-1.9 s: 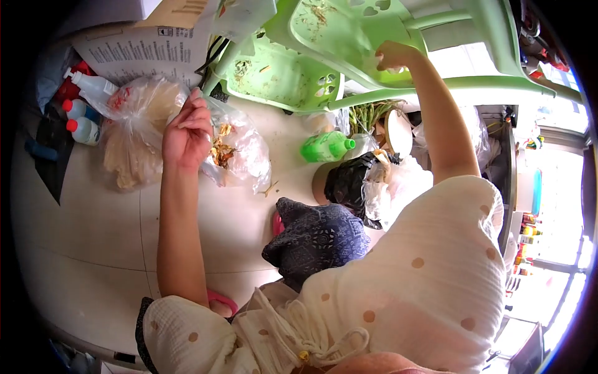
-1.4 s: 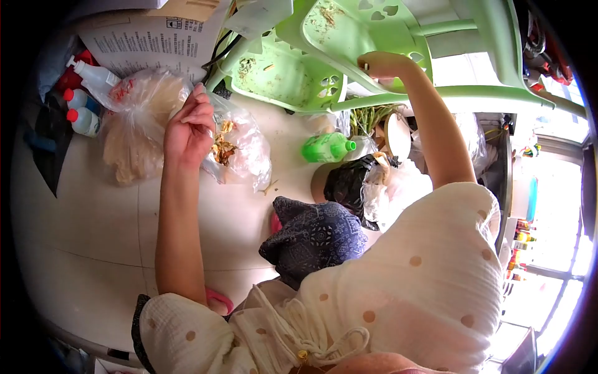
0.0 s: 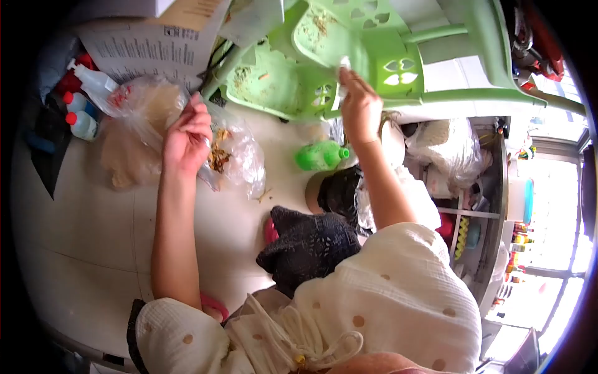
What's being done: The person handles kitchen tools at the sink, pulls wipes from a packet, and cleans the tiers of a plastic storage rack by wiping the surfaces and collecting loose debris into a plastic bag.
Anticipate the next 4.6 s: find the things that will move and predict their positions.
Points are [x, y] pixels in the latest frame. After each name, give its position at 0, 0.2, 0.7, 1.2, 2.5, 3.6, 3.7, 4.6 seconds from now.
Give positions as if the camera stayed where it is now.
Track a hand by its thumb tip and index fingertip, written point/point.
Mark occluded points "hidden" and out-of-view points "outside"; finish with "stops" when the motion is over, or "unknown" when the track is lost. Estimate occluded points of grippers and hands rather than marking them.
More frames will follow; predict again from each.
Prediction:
white cleaning wipe: [344, 75] [294, 49] [303, 9] [329, 60] hidden hidden hidden hidden
left hand: [191, 104]/[196, 97] [191, 106]/[198, 93] [188, 103]/[195, 92] [187, 105]/[195, 93] [186, 102]/[194, 92] [178, 101]/[184, 87] stops
right hand: [353, 86]/[343, 71] [313, 54]/[305, 32] [316, 28]/[310, 1] [345, 83]/[337, 70] [418, 69]/[418, 68] [402, 20]/[400, 22] [403, 20]/[401, 22] outside

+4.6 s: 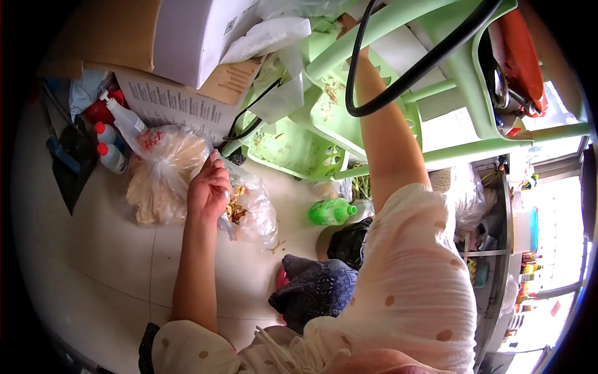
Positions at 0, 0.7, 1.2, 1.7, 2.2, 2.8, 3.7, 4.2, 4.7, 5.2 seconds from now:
white cleaning wipe: hidden hidden [309, 49] [304, 63] [339, 25] [305, 52] [310, 21] [304, 53] [346, 80] [373, 83]
right hand: [340, 33]/[338, 24] [321, 21]/[313, 13] [325, 52]/[305, 38] [330, 61]/[316, 53] [357, 35]/[350, 22] [329, 64]/[313, 55] [312, 19]/[311, 15] [331, 73]/[317, 61] [364, 85]/[346, 70] [348, 37]/[349, 30]

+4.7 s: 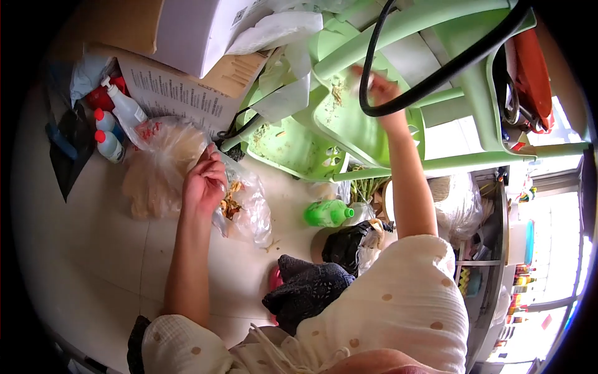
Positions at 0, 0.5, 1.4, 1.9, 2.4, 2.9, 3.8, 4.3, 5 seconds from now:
white cleaning wipe: [353, 80] [379, 86] [408, 94] [405, 118] [381, 105] [378, 85] [355, 77] [365, 115] [373, 98]
right hand: [371, 87]/[354, 71] [357, 38]/[359, 31] [413, 106]/[416, 103] [411, 116]/[414, 113] [394, 97]/[401, 98] [370, 87]/[377, 90] [348, 72]/[353, 69] [365, 114]/[367, 110] [383, 99]/[373, 89]

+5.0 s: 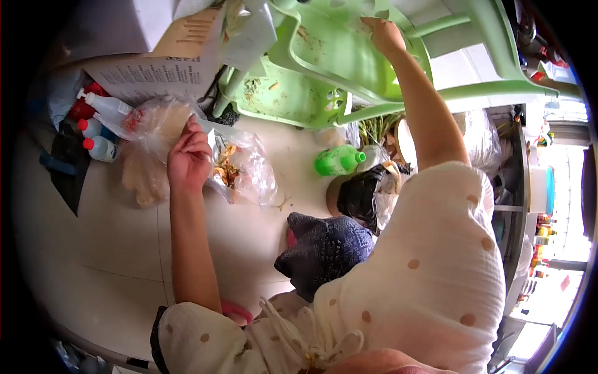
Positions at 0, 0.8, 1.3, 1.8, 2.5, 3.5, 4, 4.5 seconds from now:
white cleaning wipe: [364, 31] [391, 88] [336, 69] [378, 60] [381, 51] [308, 6] [272, 19] [294, 8]
clear plastic bag with vegetable scraps and used wipes: [243, 167] [241, 169] [242, 170] [241, 169] [242, 169] [249, 164] [254, 163] [256, 163]
right hand: [376, 30]/[363, 21] [383, 86]/[380, 79] [307, 60]/[310, 60] [370, 41]/[373, 42] [377, 34]/[380, 34] [313, 13]/[311, 11] [273, 13]/[267, 9] outside

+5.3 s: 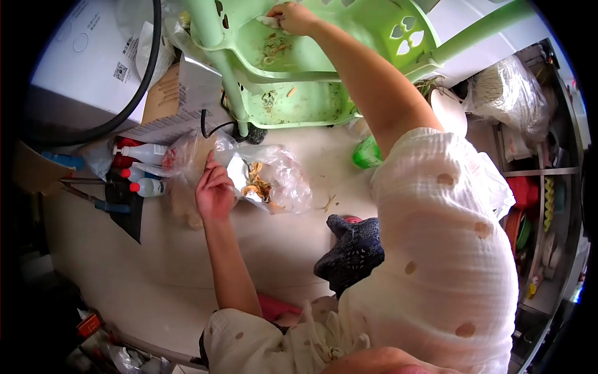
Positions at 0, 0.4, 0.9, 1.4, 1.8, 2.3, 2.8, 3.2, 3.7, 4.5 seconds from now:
white cleaning wipe: [271, 22] [268, 47] [242, 46] [275, 18] [282, 62] [261, 60] [278, 53] [245, 46] [275, 58] [271, 32]
right hand: [276, 19]/[268, 16] [276, 46]/[260, 44] [241, 43]/[233, 39] [278, 14]/[273, 12] [283, 56]/[275, 55] [247, 64]/[236, 63] [280, 52]/[267, 56] [271, 52]/[250, 42] [298, 76]/[284, 71] [292, 28]/[276, 12]

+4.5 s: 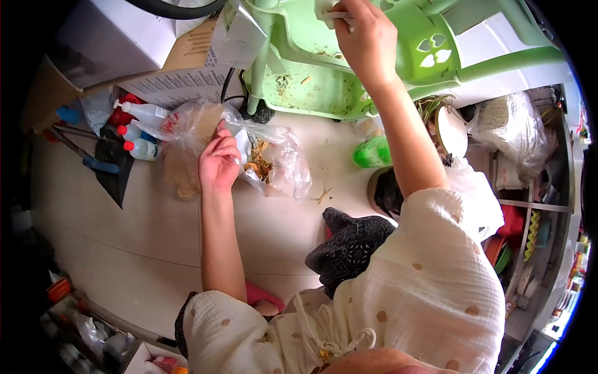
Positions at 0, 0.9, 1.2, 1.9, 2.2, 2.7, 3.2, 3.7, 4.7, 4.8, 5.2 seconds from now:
white cleaning wipe: [329, 11] [313, 37] [344, 18] [317, 51] [330, 55] [339, 54] [335, 65] [360, 40] [350, 60] [343, 57] [343, 55]
clear plastic bag with vegetable scraps and used wipes: [274, 161] [271, 160] [275, 162] [324, 137] [322, 134] [322, 131] [324, 133] [318, 135] [314, 139] stops
left hand: [219, 135]/[222, 122] [219, 137]/[223, 121] [230, 135]/[237, 118] [278, 84]/[277, 82] [278, 76]/[275, 76] [277, 68]/[274, 67] [280, 69]/[272, 73] [272, 75]/[267, 77] [267, 84]/[265, 82] stops
right hand: [349, 13]/outside [324, 70]/[302, 51] [373, 26]/[352, 11] [331, 52]/[308, 49] [336, 58]/[316, 58] [340, 54]/[321, 54] [344, 63]/[327, 60] [374, 41]/[358, 26] [348, 63]/[330, 60] [349, 62]/[330, 59] [355, 48]/[336, 48]

